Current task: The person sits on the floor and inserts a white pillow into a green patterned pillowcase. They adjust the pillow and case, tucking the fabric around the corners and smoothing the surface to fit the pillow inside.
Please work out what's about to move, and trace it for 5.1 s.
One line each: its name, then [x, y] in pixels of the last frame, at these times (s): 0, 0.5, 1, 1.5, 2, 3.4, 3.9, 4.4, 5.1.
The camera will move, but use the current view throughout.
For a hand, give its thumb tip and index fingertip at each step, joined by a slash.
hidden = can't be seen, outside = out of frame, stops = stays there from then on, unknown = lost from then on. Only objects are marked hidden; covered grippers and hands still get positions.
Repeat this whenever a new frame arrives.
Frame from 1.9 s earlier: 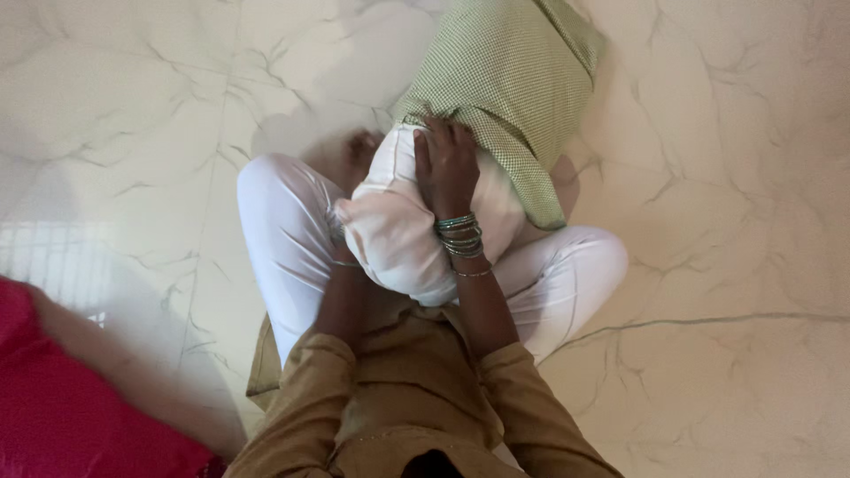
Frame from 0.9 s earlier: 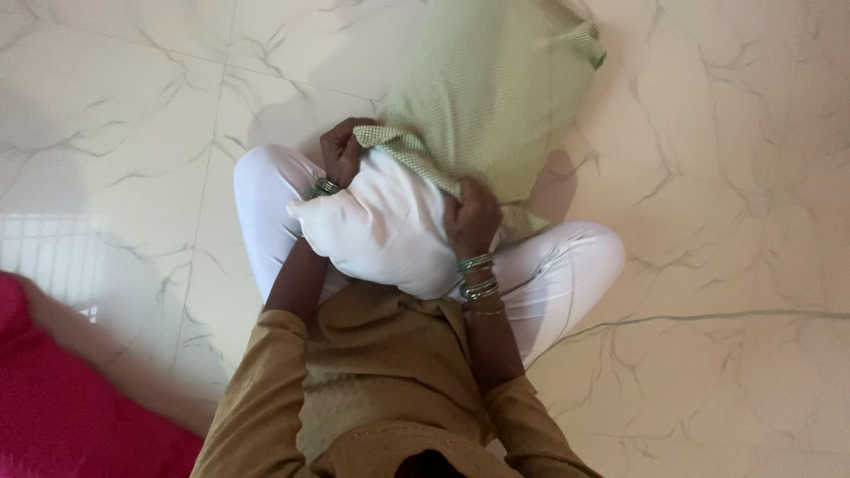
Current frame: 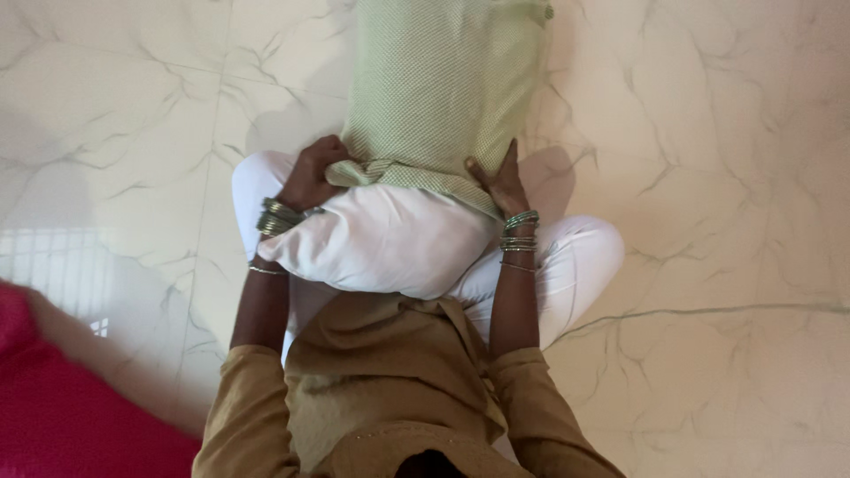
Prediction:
white pillow: [388, 236] [381, 234] [408, 220] [404, 251] [407, 264] [420, 254] [399, 270] [396, 263] [398, 270]
green checked pillowcase: [441, 90] [437, 94] [440, 74] [424, 94] [426, 110] [442, 101] [432, 133] [428, 131] [443, 118]
left hand: [353, 183]/[356, 165] [314, 160]/[316, 166] unknown
right hand: [467, 166]/[512, 137] [459, 202]/[493, 157] [524, 113]/[521, 130] [519, 88]/[512, 95] [499, 109]/[512, 114] [492, 147]/[508, 115] [488, 173]/[506, 139] [487, 162]/[494, 141] [531, 125]/[548, 119]

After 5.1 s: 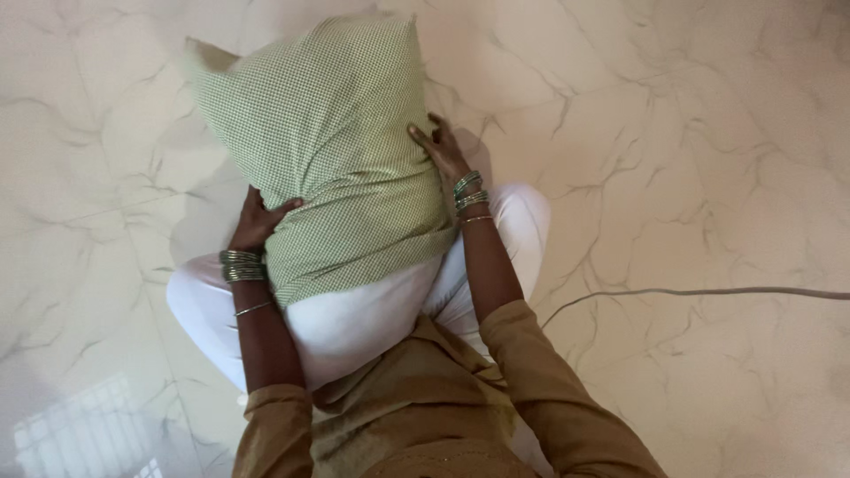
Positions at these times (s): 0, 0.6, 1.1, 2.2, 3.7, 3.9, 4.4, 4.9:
green checked pillowcase: [332, 159] [337, 158] [336, 153] [337, 168] [335, 183] [336, 190] [331, 171] [334, 169]
left hand: [300, 204]/[269, 164] [291, 182]/[254, 164] [259, 135]/[256, 167] [305, 192]/[263, 190] [309, 211]/[252, 204] [296, 208]/[246, 199] [287, 193]/[255, 210] [270, 182]/[256, 188]
right hand: [416, 128]/[434, 112] [444, 102]/[459, 91] [460, 107]/[504, 95] [392, 163]/[402, 169] [402, 181]/[405, 164] [404, 193]/[402, 173] [395, 152]/[411, 124] [420, 136]/[413, 141]

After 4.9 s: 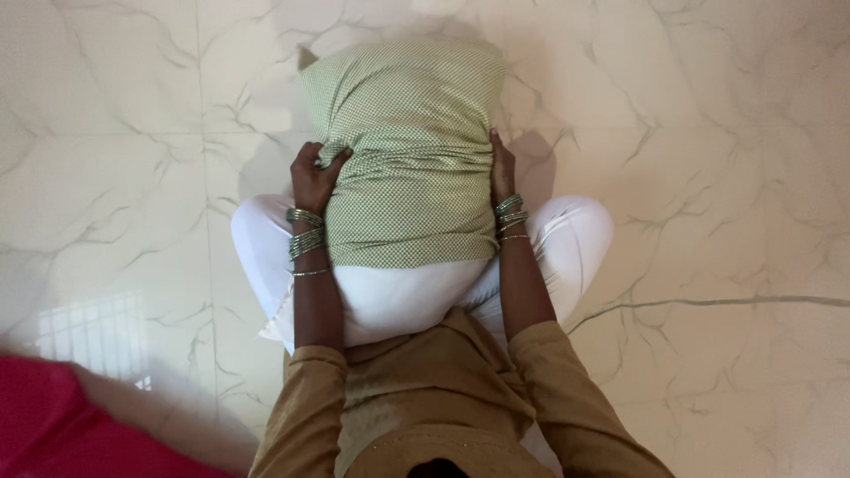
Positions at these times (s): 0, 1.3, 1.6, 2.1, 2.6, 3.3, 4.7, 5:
white pillow: [398, 295] [398, 291] [395, 286] [398, 285] [390, 291] [386, 281] [383, 275] [378, 261]
green checked pillowcase: [406, 149] [403, 140] [399, 143] [407, 140] [400, 150] [400, 149] [387, 116] [406, 112]
left hand: [347, 149]/[332, 152] [333, 143]/[321, 161] [329, 139]/[326, 144] [332, 140]/[327, 142] [336, 139]/[334, 160] [322, 148]/[321, 165] [298, 180]/[314, 159] [319, 177]/[330, 158]
right hand: [496, 134]/[485, 137] [484, 137]/[484, 154] [476, 137]/[474, 143] [479, 136]/[475, 158] [475, 147]/[468, 169] [469, 159]/[465, 166] [489, 163]/[484, 153] [489, 164]/[490, 165]

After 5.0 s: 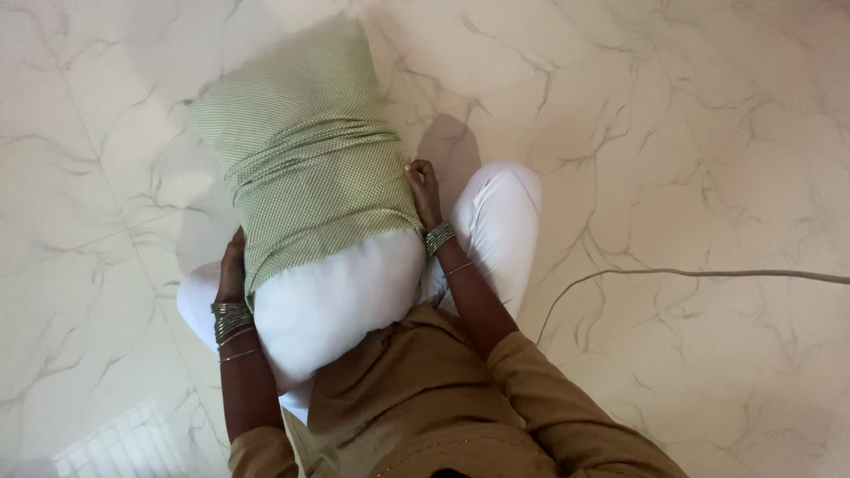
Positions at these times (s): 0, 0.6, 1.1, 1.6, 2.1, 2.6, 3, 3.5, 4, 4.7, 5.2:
white pillow: [332, 299] [315, 304] [313, 287] [310, 225] [368, 166] [352, 192] [332, 205] [364, 190] [388, 189] [370, 216] [331, 237]
green checked pillowcase: [305, 149] [309, 150] [305, 137] [298, 95] [313, 48] [263, 100] [237, 116] [245, 125] [251, 123] [262, 129] [257, 139]
left hand: [240, 241]/[250, 218] [256, 259]/[245, 218] [252, 243]/[247, 224] [280, 236]/[282, 220] [294, 210]/[315, 196] [256, 197]/[244, 190] [245, 223]/[221, 210] [298, 244]/[288, 225] [325, 277]/[317, 257] [305, 264]/[298, 252] [378, 241]/[392, 240]
right hand: [407, 170]/[409, 169] [345, 275]/[354, 244] [311, 308]/[283, 289] [355, 260]/[354, 234] [444, 193]/[414, 175] [433, 208]/[421, 194] [321, 270]/[320, 232] [295, 247]/[290, 222] [297, 205]/[292, 182] [400, 125]/[410, 109] [358, 151]/[358, 127]

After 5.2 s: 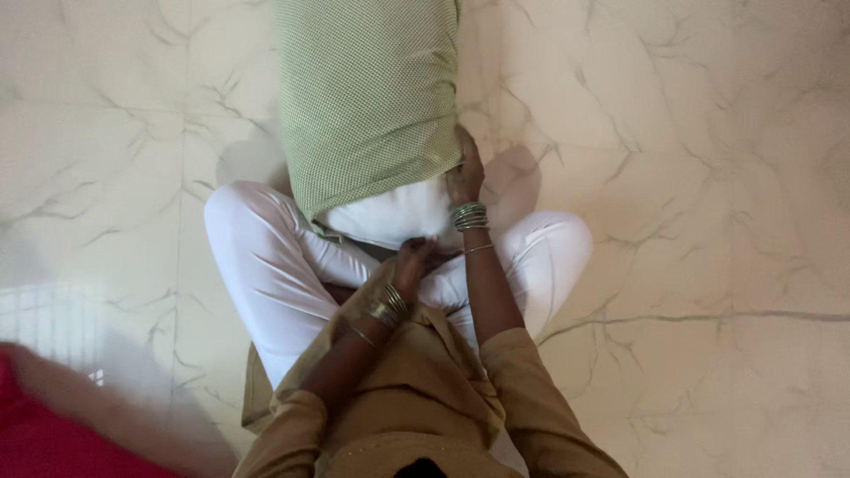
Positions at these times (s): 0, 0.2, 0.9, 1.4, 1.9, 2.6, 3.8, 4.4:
white pillow: [392, 215] [394, 215] [335, 191] [376, 200] [392, 208] hidden hidden hidden
green checked pillowcase: [372, 96] [373, 94] [365, 90] [387, 95] [394, 104] [399, 96] [372, 107] [348, 114]
left hand: [437, 241]/[444, 244] [429, 216]/[458, 233] [403, 183]/[411, 180] [430, 235]/[428, 222] [420, 276]/[413, 269] [324, 158]/[313, 147] [437, 221]/[416, 226] [391, 102]/[374, 75]
right hand: [453, 151]/[466, 130] [460, 149]/[459, 131] [438, 224]/[432, 206] [467, 205]/[470, 197] [453, 207]/[459, 207] [462, 167]/[478, 158] [439, 119]/[471, 94] [394, 117]/[438, 78]

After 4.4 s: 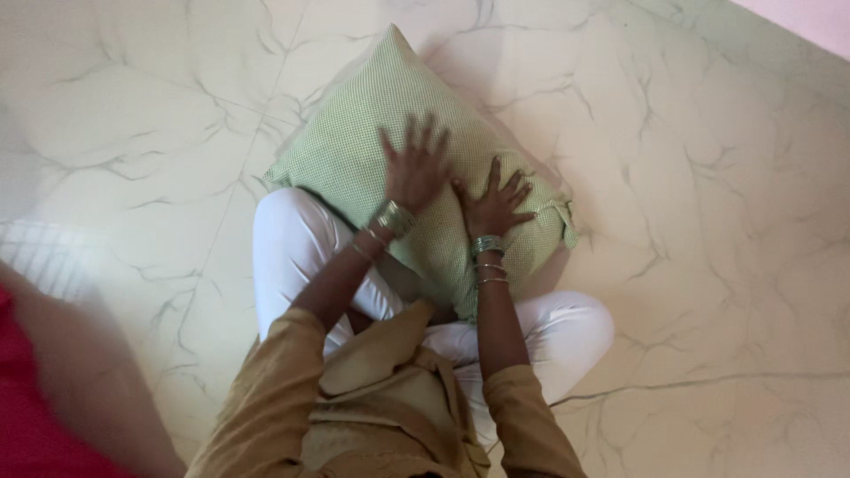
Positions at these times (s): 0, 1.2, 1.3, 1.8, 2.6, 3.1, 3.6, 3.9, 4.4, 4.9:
green checked pillowcase: [412, 170] [438, 141] [438, 139] [513, 163] [541, 172] [611, 262] [651, 409] [643, 422] hidden hidden
left hand: [455, 169]/[445, 143] [450, 127]/[440, 91] [452, 126]/[441, 91] [522, 177]/[515, 133] [533, 236]/[534, 194] [368, 244]/[363, 226] [324, 281]/[321, 268] [321, 287]/[316, 274] [318, 282]/[314, 270] [323, 279]/[316, 265]
right hand: [452, 182]/[498, 158] [464, 150]/[506, 132] [468, 150]/[509, 131] [548, 177]/[587, 160] [570, 210]/[615, 181] [622, 292]/[678, 292] [637, 395]/[675, 416] [627, 357]/[657, 370] [509, 218]/[528, 217] [416, 244]/[447, 222]

